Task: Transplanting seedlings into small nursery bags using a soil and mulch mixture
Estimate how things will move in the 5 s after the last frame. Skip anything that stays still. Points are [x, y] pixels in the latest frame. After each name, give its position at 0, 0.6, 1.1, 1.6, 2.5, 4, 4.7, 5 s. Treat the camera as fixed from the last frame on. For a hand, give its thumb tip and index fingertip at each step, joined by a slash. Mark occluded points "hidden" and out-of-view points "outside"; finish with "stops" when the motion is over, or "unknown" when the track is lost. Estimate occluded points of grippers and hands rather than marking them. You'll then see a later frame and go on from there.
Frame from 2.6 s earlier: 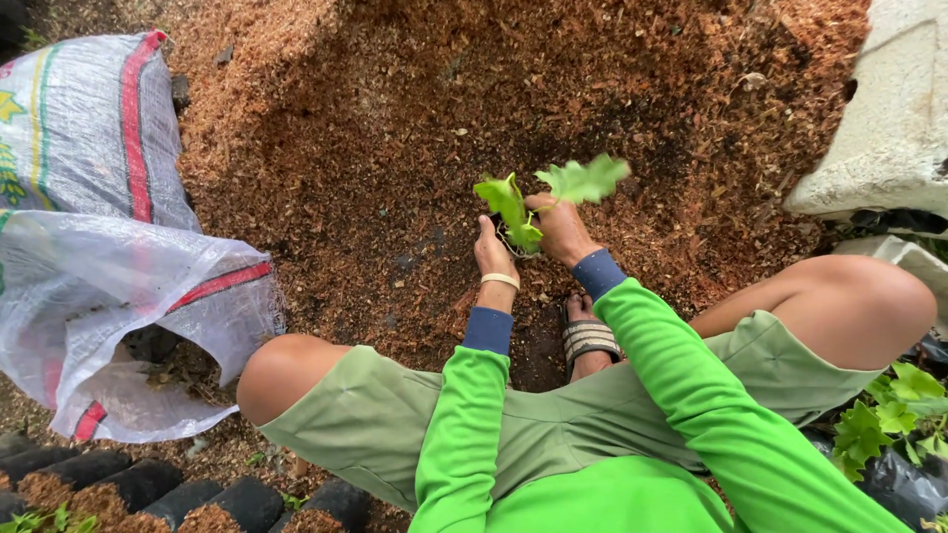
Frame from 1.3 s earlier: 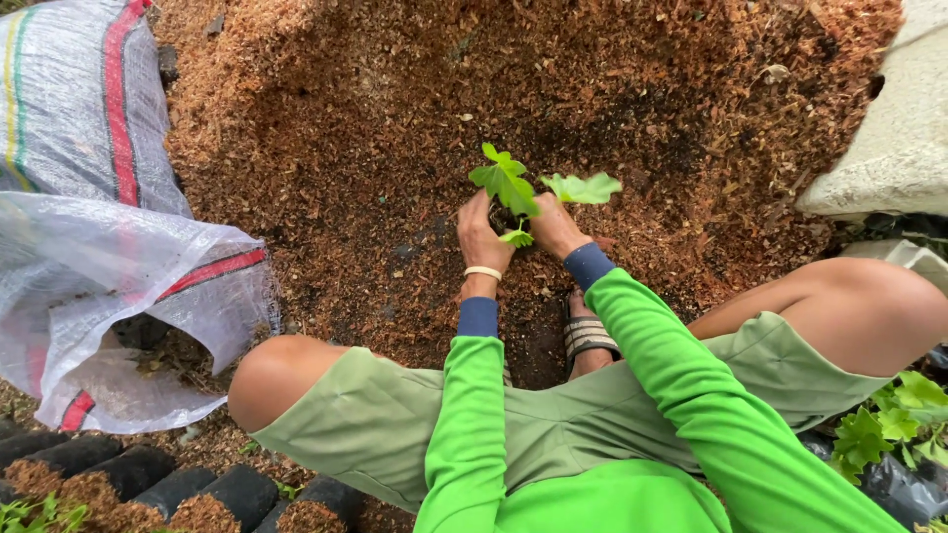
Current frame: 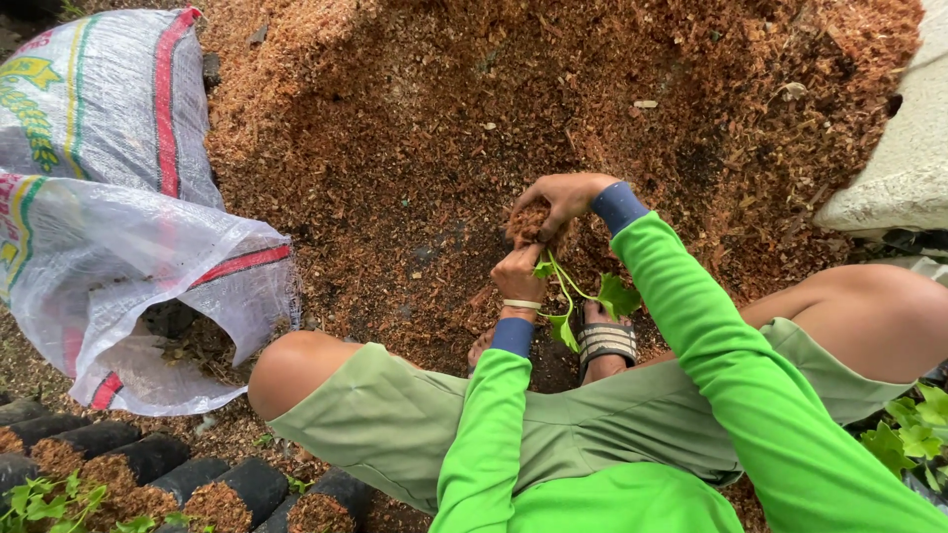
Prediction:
green leafy seedling: [575, 296] [522, 191] [542, 155] [525, 168] [521, 159] [550, 240] stops
left hand: [543, 249]/[544, 251] [533, 234]/[522, 221] [537, 220]/[530, 218] [513, 229]/[517, 217] [520, 231]/[497, 222] [511, 220]/[487, 206] [513, 231]/[503, 207] [518, 248]/[490, 199]
right hand: [544, 234]/[515, 219] [558, 222]/[563, 202] [612, 211]/[610, 194] [546, 222]/[534, 214] [549, 223]/[532, 209] [573, 211]/[555, 181] [559, 232]/[538, 215] [596, 225]/[595, 205]

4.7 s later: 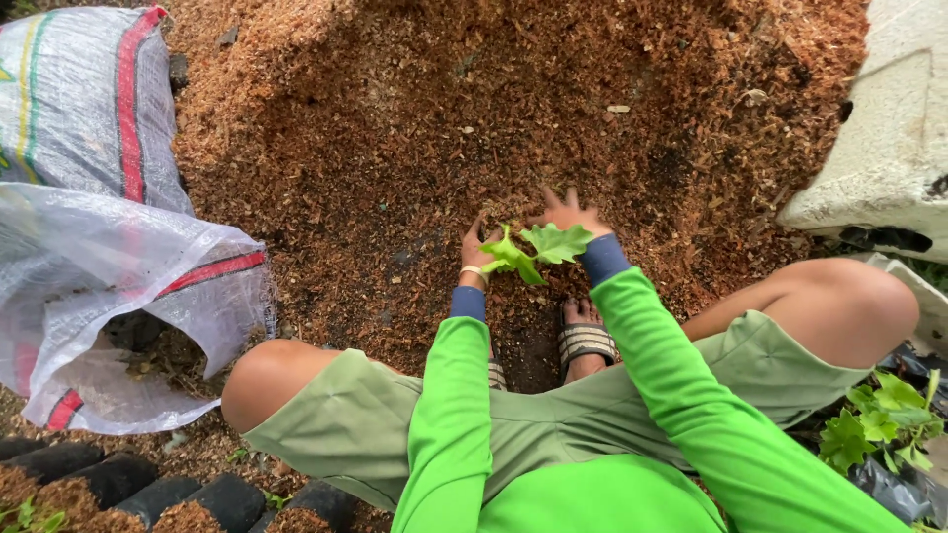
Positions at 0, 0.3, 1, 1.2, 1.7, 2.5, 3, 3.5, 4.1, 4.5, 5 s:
green leafy seedling: [529, 249] [533, 243] [487, 160] [501, 182] [514, 202] [524, 224] [525, 231] [500, 196] [503, 188] [508, 204] [522, 212]
left hand: [495, 236]/[485, 213] [502, 252]/[472, 204] [484, 232]/[480, 221] [507, 235]/[473, 222] [496, 225]/[470, 231] [508, 212]/[497, 195] [496, 225]/[481, 203] [496, 234]/[486, 221] [492, 241]/[471, 238] [496, 227]/[473, 217] [497, 218]/[495, 218]
right hand: [541, 236]/[520, 219] [576, 229]/[575, 210] [530, 225]/[517, 208] [541, 224]/[533, 192] [534, 220]/[538, 196] [558, 231]/[536, 220] [561, 227]/[538, 231] [533, 235]/[524, 212] [531, 231]/[531, 189] [543, 225]/[530, 210] [552, 232]/[535, 225]

